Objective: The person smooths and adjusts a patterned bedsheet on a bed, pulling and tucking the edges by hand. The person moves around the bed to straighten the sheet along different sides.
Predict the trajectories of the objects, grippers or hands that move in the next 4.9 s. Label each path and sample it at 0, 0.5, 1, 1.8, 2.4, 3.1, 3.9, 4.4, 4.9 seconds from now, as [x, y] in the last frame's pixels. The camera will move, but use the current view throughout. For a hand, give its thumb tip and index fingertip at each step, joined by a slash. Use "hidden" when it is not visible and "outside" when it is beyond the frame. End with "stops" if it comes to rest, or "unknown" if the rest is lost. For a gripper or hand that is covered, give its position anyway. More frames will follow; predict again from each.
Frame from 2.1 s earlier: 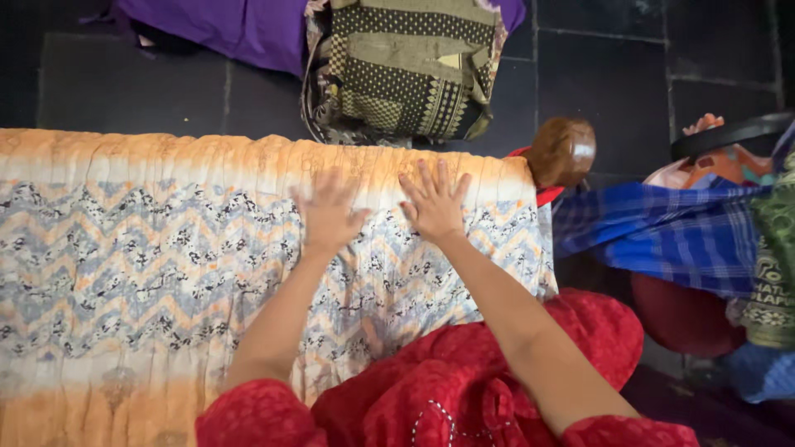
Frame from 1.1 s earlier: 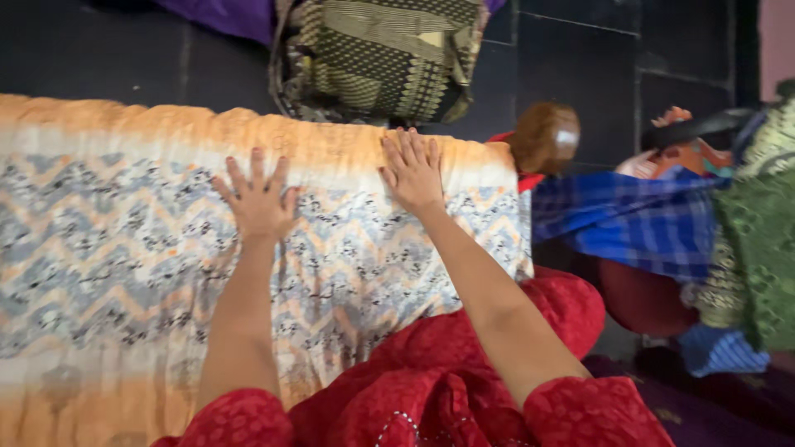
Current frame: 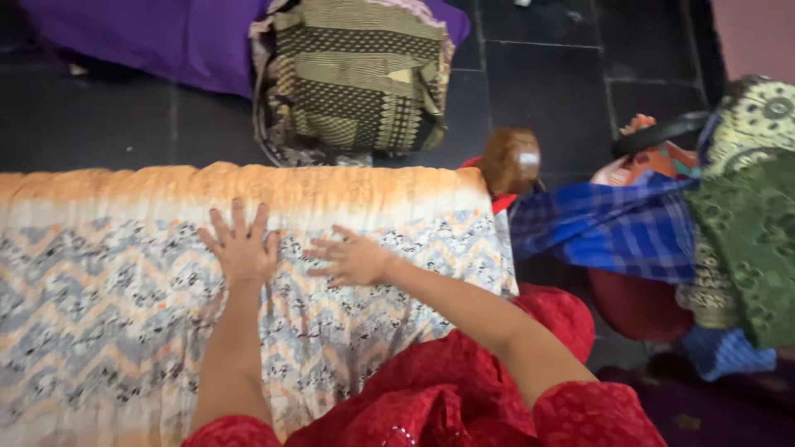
orange patterned bedsheet: [199, 317] [170, 355] [249, 290] [264, 279] [282, 241] [335, 224] [338, 251] outside outside
left hand: [274, 235]/[263, 206] [273, 243]/[261, 215] [254, 215]/[242, 185] [247, 237]/[235, 208] [403, 196]/[382, 169] [423, 193]/[406, 166] [414, 205]/[401, 176] [416, 197]/[389, 190] [480, 293]/[445, 271]
right hand: [333, 265]/[319, 249] [346, 220]/[348, 190] [430, 145]/[438, 159] [418, 177]/[424, 175] [440, 175]/[463, 155] [491, 110]/[497, 100] [474, 130]/[481, 123] [477, 162]/[475, 153] [489, 243]/[479, 233]

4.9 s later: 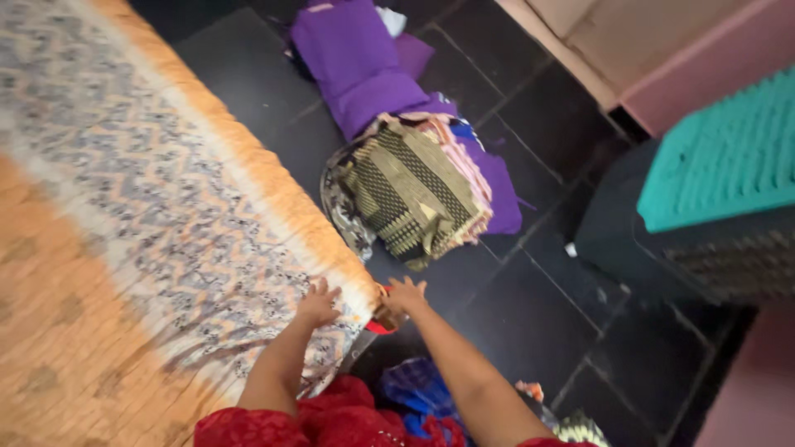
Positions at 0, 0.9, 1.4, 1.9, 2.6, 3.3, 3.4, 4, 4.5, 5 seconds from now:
orange patterned bedsheet: [124, 248] [124, 248] [124, 248] outside outside [67, 426] [83, 419] [127, 380] [96, 380] [73, 386]
left hand: [340, 317]/[341, 286] outside outside outside [245, 422]/[246, 415] [261, 418]/[257, 410] [261, 418]/[256, 412] [259, 434]/[257, 415] outside outside
right hand: [379, 300]/[387, 295] [270, 382]/[273, 368] outside outside outside [269, 433]/[282, 428] [268, 433]/[281, 429] [257, 445]/outside outside outside

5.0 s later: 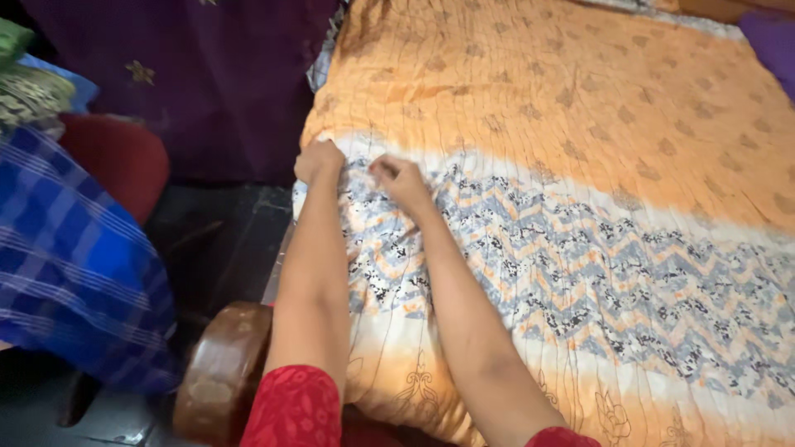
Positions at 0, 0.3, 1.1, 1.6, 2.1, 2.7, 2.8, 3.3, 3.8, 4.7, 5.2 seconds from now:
left hand: [329, 144]/[322, 147] [367, 130]/[361, 124] [329, 122]/[321, 126] [351, 115]/[344, 105] [371, 126]/[356, 112] [362, 95]/[323, 82] [360, 113]/[312, 105] [340, 115]/[314, 88] [370, 122]/[339, 100] [345, 143]/[344, 140] [363, 129]/[343, 101]
right hand: [371, 169]/[370, 167] [381, 160]/[385, 148] [391, 146]/[392, 146] stops

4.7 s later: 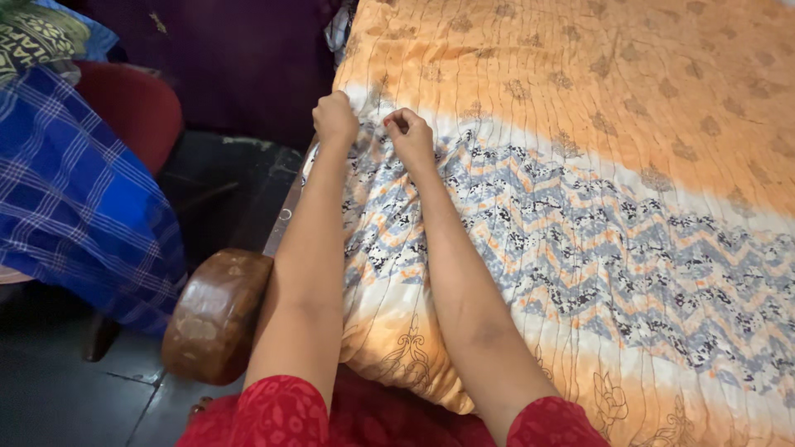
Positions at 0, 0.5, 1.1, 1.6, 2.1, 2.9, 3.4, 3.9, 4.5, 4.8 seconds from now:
left hand: [345, 113]/[344, 110] [363, 98]/[343, 67] [355, 109]/[346, 109] [335, 97]/[328, 87] [336, 134]/[324, 128] [340, 150]/[316, 126] [334, 141]/[317, 125] [355, 140]/[319, 115] [361, 166]/[320, 142] [350, 161]/[299, 150]
right hand: [386, 122]/[387, 123] [388, 121]/[388, 122] [370, 131]/[374, 109] [375, 135]/[377, 119] [383, 143]/[384, 129] [384, 145]/[384, 132] [387, 143]/[387, 134] [390, 147]/[390, 138] [388, 152]/[389, 143] [392, 155]/[393, 146]

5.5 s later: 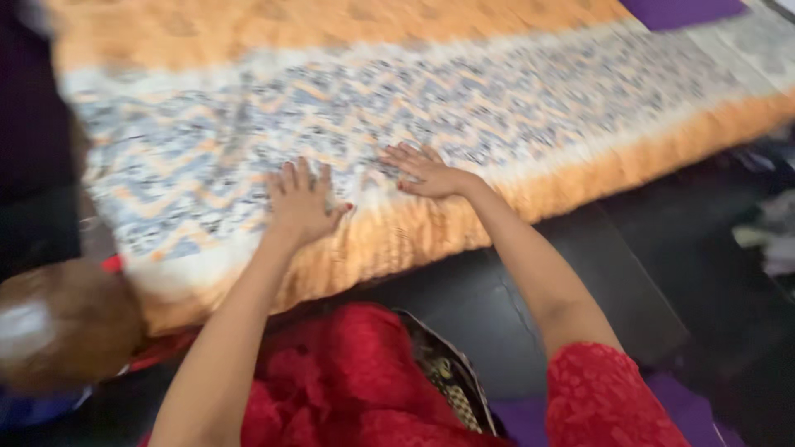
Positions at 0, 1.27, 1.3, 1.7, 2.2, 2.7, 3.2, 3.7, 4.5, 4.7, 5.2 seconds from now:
orange patterned bedsheet: [385, 99] [403, 124] [403, 124] [405, 133] [412, 128] [413, 123] [412, 128] [411, 127] [422, 131] [424, 132] [418, 124]
left hand: [347, 208]/[321, 166] [476, 240]/[500, 221] [480, 240]/[503, 222] [498, 236]/[526, 218] [498, 212]/[507, 182] [498, 233]/[503, 195] [502, 223]/[542, 210] [490, 241]/[515, 212] [446, 255]/[465, 213] [448, 245]/[462, 206] [443, 238]/[476, 217]
right hand: [396, 189]/[382, 159] [540, 197]/[536, 179] [542, 194]/[538, 178] [537, 210]/[548, 170] [519, 185]/[508, 172] [538, 181]/[565, 177] [607, 170]/[585, 156] [535, 200]/[556, 204] [475, 219]/[485, 195] [467, 215]/[471, 198] [466, 220]/[463, 197]

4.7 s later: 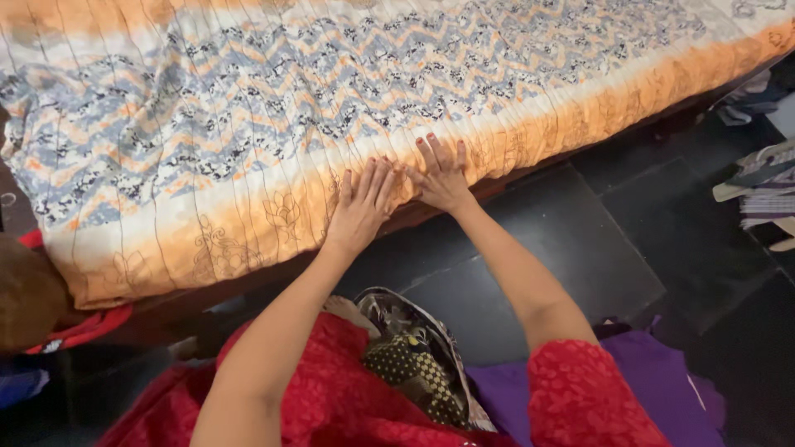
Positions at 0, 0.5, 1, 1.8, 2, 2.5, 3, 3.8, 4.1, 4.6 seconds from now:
orange patterned bedsheet: [348, 93] [340, 85] [325, 84] [319, 64] [298, 69] [286, 70] [285, 66] [312, 63] [318, 66] [350, 91]
left hand: [384, 212]/[392, 170] [379, 205]/[407, 180] [298, 224]/[320, 192] [212, 259]/[203, 210] [180, 247]/[181, 213] [159, 294]/[157, 272] [181, 236]/[199, 218] [151, 199]/[161, 168] [181, 238]/[188, 212] [386, 228]/[406, 205]
right hand: [406, 181]/[404, 162] [405, 186]/[396, 161] [347, 191]/[329, 188] [236, 260]/[195, 210] [220, 249]/[182, 216] [222, 249]/[201, 246] [201, 226]/[182, 227] [252, 226]/[242, 200] [319, 283]/[300, 276] [429, 188]/[427, 175]

